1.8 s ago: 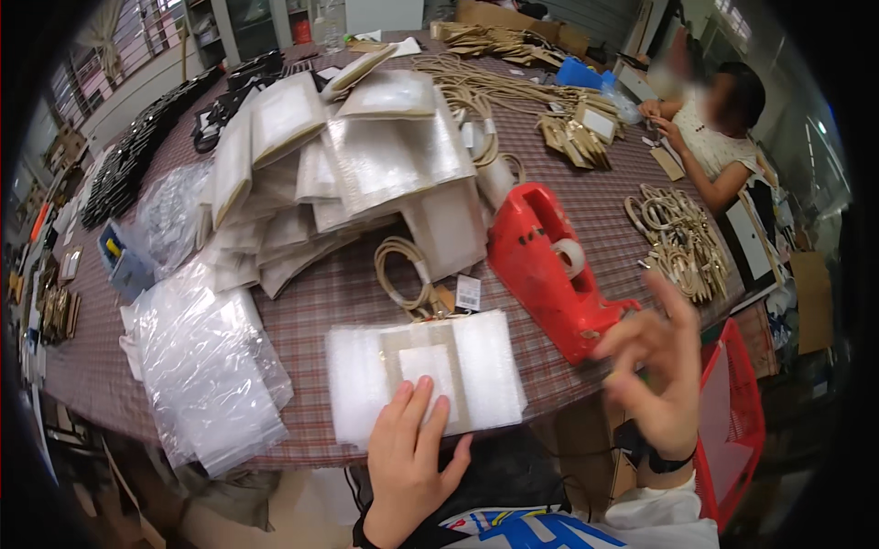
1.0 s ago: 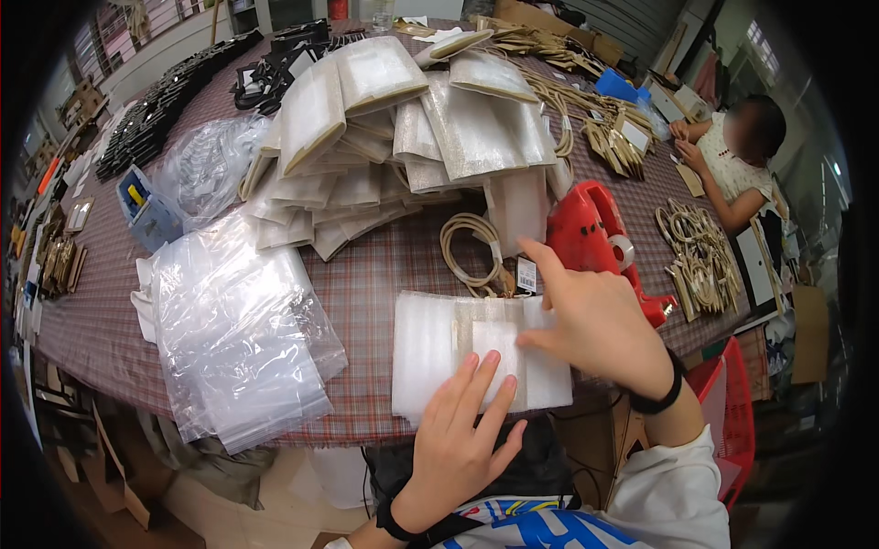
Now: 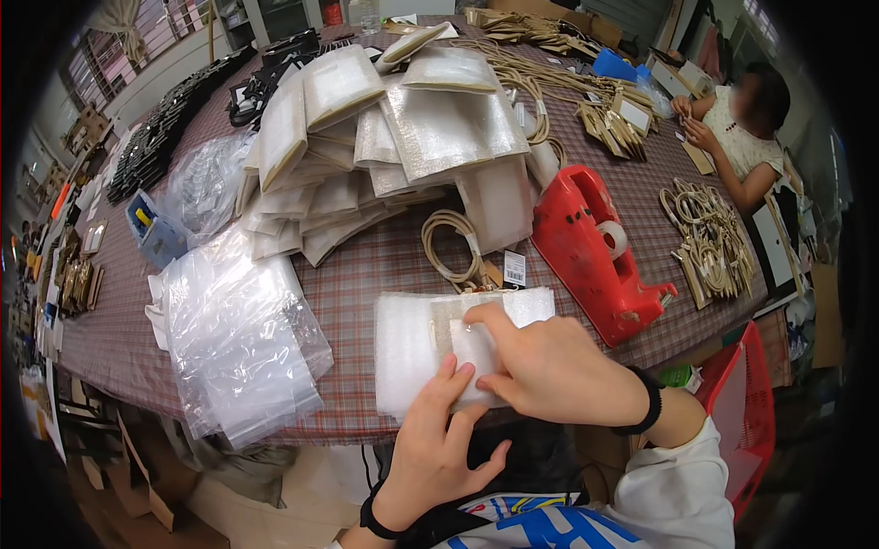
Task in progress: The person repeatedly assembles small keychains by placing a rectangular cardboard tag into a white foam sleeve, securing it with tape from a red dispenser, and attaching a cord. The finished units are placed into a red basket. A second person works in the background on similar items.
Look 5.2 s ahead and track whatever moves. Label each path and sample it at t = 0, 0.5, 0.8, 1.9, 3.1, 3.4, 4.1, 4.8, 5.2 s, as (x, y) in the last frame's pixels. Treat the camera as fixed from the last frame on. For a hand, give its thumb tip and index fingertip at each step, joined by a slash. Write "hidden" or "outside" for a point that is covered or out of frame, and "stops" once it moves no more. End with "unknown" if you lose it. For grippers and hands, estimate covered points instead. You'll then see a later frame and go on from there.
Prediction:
foam-wrapped tan card holder with cord: (470, 350) (469, 346) (464, 338) (373, 14) (462, 70) stops
tan card holder with cord and black tag: hidden hidden hidden hidden hidden hidden (697, 254) (687, 251) (756, 191)
bunch of tan card holders with coiled cords: (709, 242) (709, 242) (709, 242) (709, 242) (694, 248) (695, 245) (666, 249) stops
left hand: (505, 442)/(480, 407) (499, 436)/(477, 402) (502, 432)/(468, 380) (523, 397)/(465, 341) (493, 399)/(449, 337) (491, 397)/(441, 338) (498, 390)/(449, 332) (504, 387)/(451, 334) (510, 390)/(458, 338)
right hand: (485, 383)/(484, 322) (495, 377)/(504, 321) (486, 354)/(500, 334) (389, 10)/(405, 33) (731, 244)/(740, 246) (725, 238)/(721, 248) (700, 279)/(702, 258) (701, 268)/(701, 249) (773, 221)/(774, 218)

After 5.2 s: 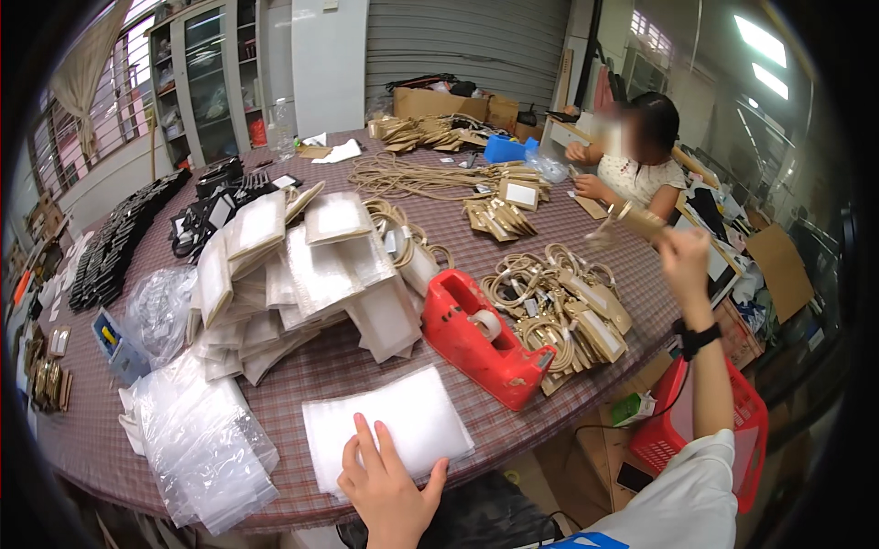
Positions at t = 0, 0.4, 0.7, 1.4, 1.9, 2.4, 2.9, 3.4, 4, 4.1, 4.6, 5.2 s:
tan card holder with cord and black tag: (640, 222) (463, 329) (393, 413) (413, 417) (421, 448) (408, 453) (406, 454) (391, 457) (391, 461) (390, 461) (390, 460) (404, 456)
left hand: (440, 464)/(381, 428) (411, 461)/(389, 426) (389, 455)/(377, 425) (371, 433)/(363, 423) (377, 452)/(378, 420) (362, 456)/(372, 432) (383, 460)/(375, 433) (357, 468)/(362, 451) (345, 460)/(345, 451) (344, 457)/(341, 448) (345, 467)/(354, 458) (378, 464)/(370, 447)
right hand: (664, 241)/(665, 237) (518, 342)/(503, 322) (423, 450)/(398, 425) (451, 437)/(436, 420) (440, 471)/(441, 459) (435, 477)/(432, 462) (430, 475)/(421, 452) (430, 486)/(413, 457) (434, 484)/(414, 459) (434, 484)/(414, 459) (434, 484)/(413, 459) (430, 473)/(417, 452)

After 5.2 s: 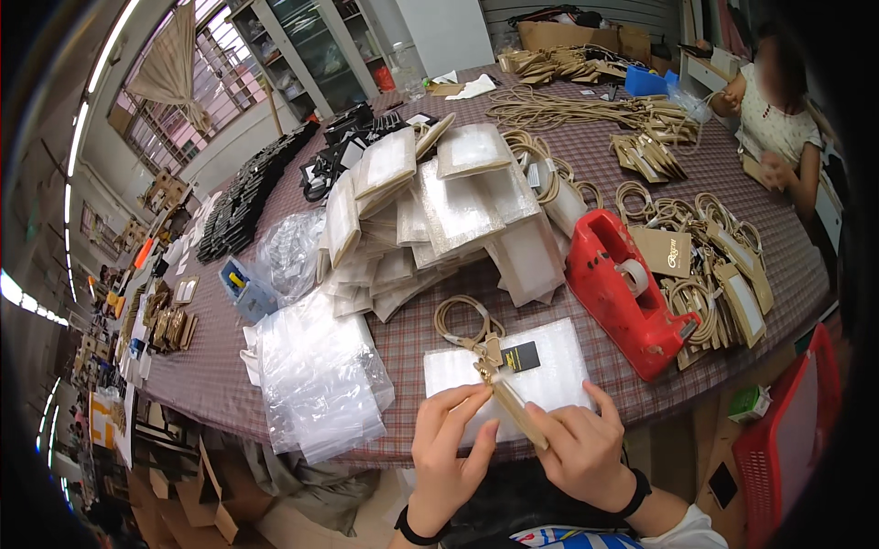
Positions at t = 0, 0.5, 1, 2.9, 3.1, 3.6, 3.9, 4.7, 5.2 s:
tan card holder with cord and black tag: (519, 413) (510, 273) (516, 390) (514, 398) (514, 401) (506, 398) stops
white foam sheet: (507, 382) (507, 382) (507, 382) (510, 393) (513, 398) (497, 400) (495, 398) (504, 392) (507, 391)
left hand: (491, 419)/(486, 400) (494, 416)/(495, 392) (483, 393)/(461, 349) (514, 451)/(484, 362) (514, 451)/(485, 361) (441, 419)/(426, 403) (435, 412)/(429, 413) (538, 440)/(521, 411) (543, 456)/(527, 417)
right hand: (541, 435)/(534, 411) (556, 309)/(540, 284) (535, 429)/(512, 402) (589, 387)/(579, 364) (547, 431)/(536, 396) (537, 427)/(525, 389) (535, 427)/(525, 389) (539, 430)/(528, 391) (550, 437)/(530, 399)

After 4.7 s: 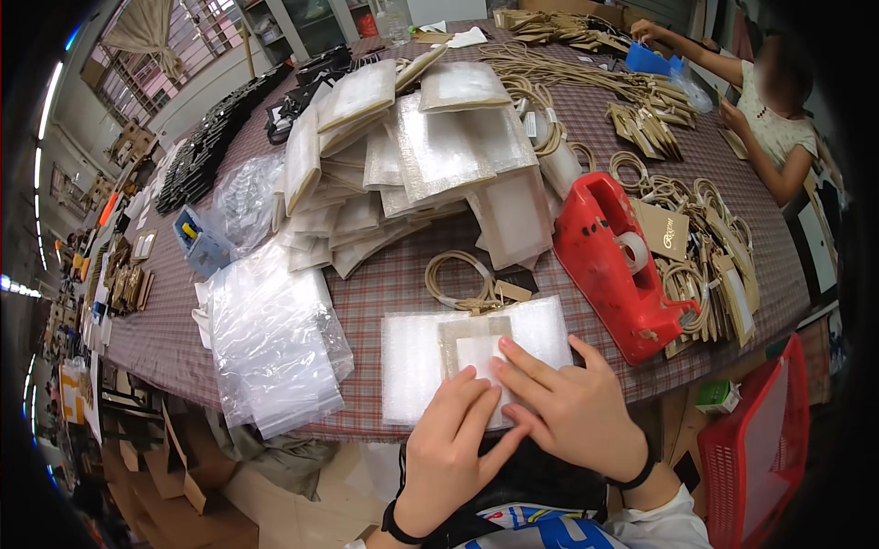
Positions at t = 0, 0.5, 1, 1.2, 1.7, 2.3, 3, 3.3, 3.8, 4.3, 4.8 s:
left hand: (514, 421)/(497, 389) (517, 437)/(503, 395) (524, 431)/(506, 393) (524, 431)/(508, 393) (517, 430)/(503, 392) (515, 428)/(499, 390) (498, 433)/(481, 396) (505, 430)/(487, 391) (505, 426)/(485, 388) (503, 429)/(486, 390) (510, 436)/(490, 402)
right hand: (516, 410)/(505, 367) (528, 419)/(509, 376) (503, 324)/(465, 280) (498, 325)/(461, 288) (502, 324)/(498, 279) (536, 305)/(541, 277) (588, 343)/(589, 316) (666, 308)/(660, 314) (683, 300)/(684, 315) (678, 305)/(686, 261) (684, 370)/(708, 303)

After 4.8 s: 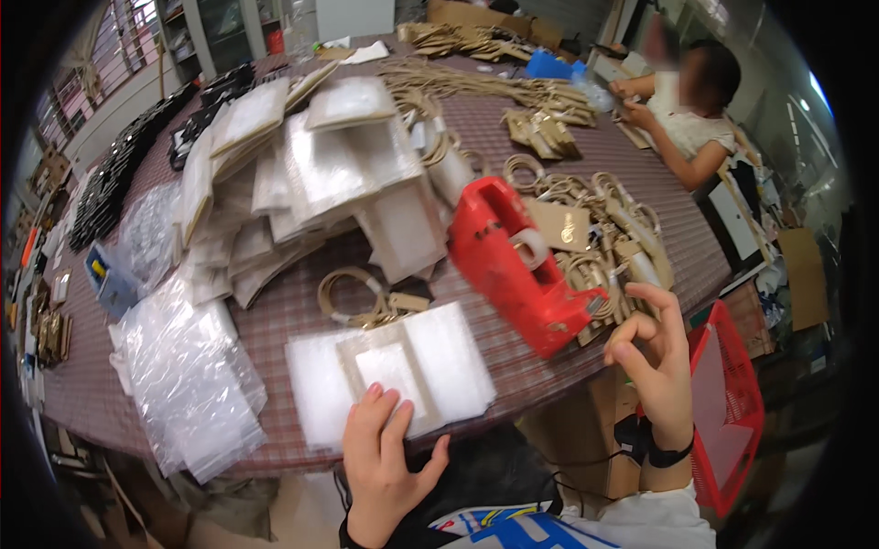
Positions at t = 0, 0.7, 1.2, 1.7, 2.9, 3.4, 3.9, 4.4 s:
tan card holder with cord and black tag: (387, 377) (394, 376) (396, 375) hidden (397, 376) (403, 371) outside (270, 105)
white foam sheet: (387, 377) (394, 376) (396, 375) hidden (397, 376) (403, 371) outside (270, 105)
right hand: (604, 354)/(618, 287) (443, 398)/(425, 292) (455, 401)/(421, 297) (446, 391)/(414, 289) (462, 407)/(472, 293) (451, 375)/(473, 257) outside (652, 218)/(659, 115)

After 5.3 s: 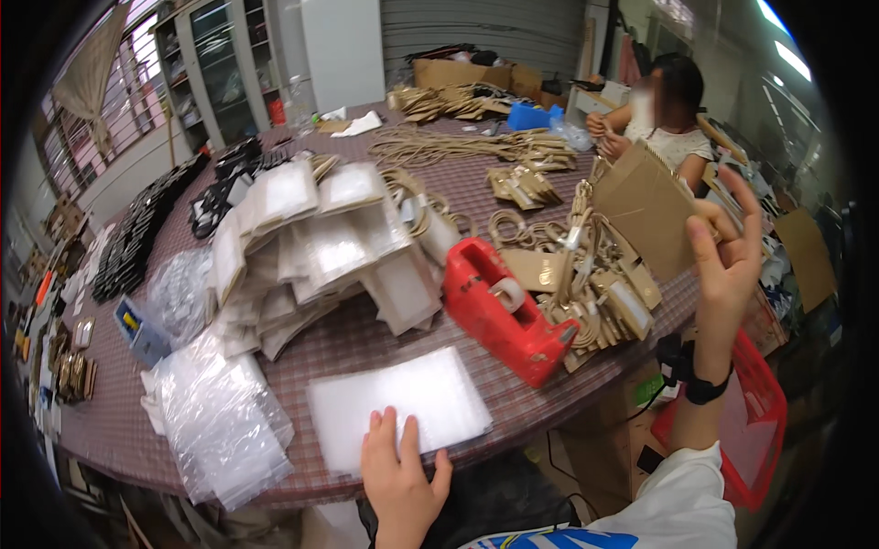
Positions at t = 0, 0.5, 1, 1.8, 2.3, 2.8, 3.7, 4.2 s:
tan card holder with coiled cord: (646, 209) (409, 405) (429, 418) (421, 428) (426, 424) (422, 426) (420, 435) (427, 430)
left hand: (440, 454)/(412, 422) (428, 451)/(405, 418) (387, 429)/(389, 401) (377, 450)/(384, 412) (403, 426)/(396, 408) (396, 423)/(388, 411) (374, 436)/(372, 433) (418, 448)/(383, 418)
right hand: (689, 222)/(713, 170) (435, 415)/(434, 375) (440, 433)/(448, 386) (432, 437)/(437, 402) (431, 436)/(439, 398) (432, 435)/(441, 403) (444, 438)/(445, 411) (445, 436)/(451, 398)

